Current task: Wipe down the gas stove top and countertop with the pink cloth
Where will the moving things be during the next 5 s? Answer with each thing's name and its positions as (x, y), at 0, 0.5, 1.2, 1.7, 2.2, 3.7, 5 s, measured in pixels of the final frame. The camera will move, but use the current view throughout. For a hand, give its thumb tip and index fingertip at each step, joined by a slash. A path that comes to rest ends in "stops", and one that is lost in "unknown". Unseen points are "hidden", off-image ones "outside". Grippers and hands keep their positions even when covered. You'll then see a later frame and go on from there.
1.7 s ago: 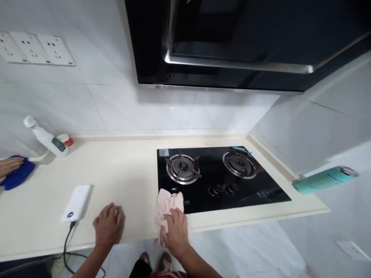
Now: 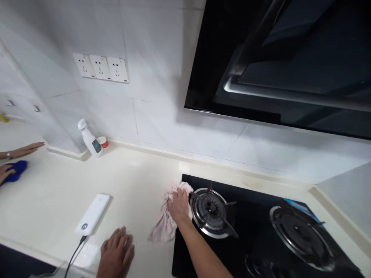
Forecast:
pink cloth: (170, 212) (177, 185) (180, 185) (198, 177) (205, 178) (195, 172) (160, 225)
left hand: (129, 247)/(130, 238) (127, 246)/(128, 237) (182, 194)/(182, 184) (205, 179)/(204, 181) (210, 181)/(211, 182) (198, 176)/(199, 174) (142, 199)/(144, 195)
right hand: (171, 198)/(173, 193) (181, 176)/(185, 176) (198, 246)/(197, 239) (199, 249)/(196, 240) (199, 250)/(196, 241) unknown

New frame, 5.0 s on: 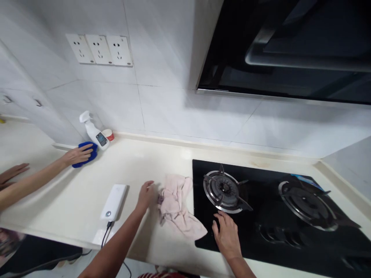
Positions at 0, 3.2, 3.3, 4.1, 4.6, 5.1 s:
pink cloth: (179, 205) (145, 179) (146, 171) (166, 232) (173, 179) (194, 166)
left hand: (159, 185)/(158, 180) (152, 179)/(149, 170) (154, 169)/(149, 162) (170, 260)/(178, 242) (180, 175)/(181, 170) (204, 173)/(205, 170)

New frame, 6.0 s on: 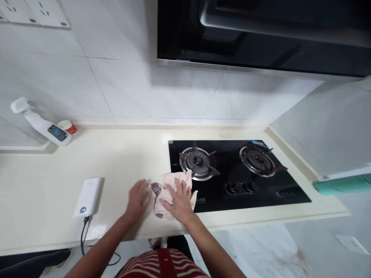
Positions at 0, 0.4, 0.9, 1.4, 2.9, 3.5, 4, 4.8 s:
pink cloth: (174, 194) (204, 194) (171, 196) (214, 202) (132, 209) (164, 224) (205, 225) (177, 231)
left hand: (148, 195)/(149, 183) (129, 201)/(129, 193) (130, 201)/(129, 193) (129, 207)/(129, 198) (117, 223)/(114, 209) (123, 218)/(123, 209) (126, 216)/(123, 208) (123, 220)/(122, 210)
right hand: (165, 201)/(168, 185) (205, 198)/(210, 193) (164, 203)/(168, 195) (217, 202)/(219, 194) (109, 223)/(105, 211) (151, 235)/(151, 220) (204, 235)/(203, 223) (168, 236)/(169, 223)

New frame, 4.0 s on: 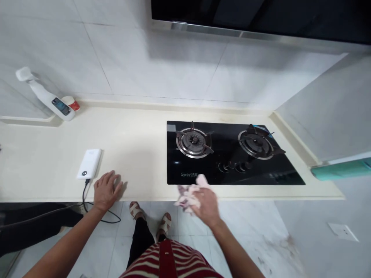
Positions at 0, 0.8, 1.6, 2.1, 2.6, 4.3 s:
pink cloth: (194, 195) (167, 197) (132, 196) (236, 200) hidden (220, 151)
left hand: (121, 182)/(120, 176) (119, 184)/(118, 177) (104, 202)/(105, 193) (126, 180)/(126, 175) (126, 179)/(126, 174) (124, 182)/(125, 177)
right hand: (192, 203)/(192, 194) (159, 201)/(160, 191) (117, 214)/(111, 202) (235, 206)/(234, 194) unknown

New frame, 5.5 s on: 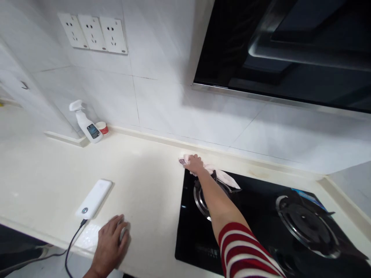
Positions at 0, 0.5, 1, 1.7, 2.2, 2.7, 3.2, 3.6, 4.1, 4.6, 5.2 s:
pink cloth: (208, 169) (188, 175) (194, 213) (238, 240) (236, 236) (187, 277) outside (248, 266) (241, 257) (184, 245) (214, 255)
right hand: (184, 165)/(188, 160) (172, 178)/(172, 175) (182, 221)/(184, 217) (226, 228)/(245, 224) (227, 227)/(242, 225) (184, 277)/(185, 261) outside outside (217, 249)/(233, 237) (183, 259)/(182, 240) (207, 253)/(217, 239)

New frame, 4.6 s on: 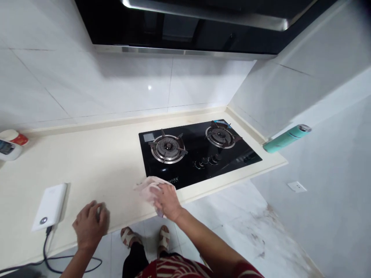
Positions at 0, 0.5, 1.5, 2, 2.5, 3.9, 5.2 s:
pink cloth: (154, 192) (174, 184) (275, 173) (229, 165) (206, 147) (173, 173) (205, 151)
right hand: (156, 200)/(151, 190) (170, 185)/(174, 174) (267, 172)/(278, 171) (229, 162)/(228, 158) (202, 148)/(204, 145) (171, 181)/(171, 172) (206, 154)/(206, 146)

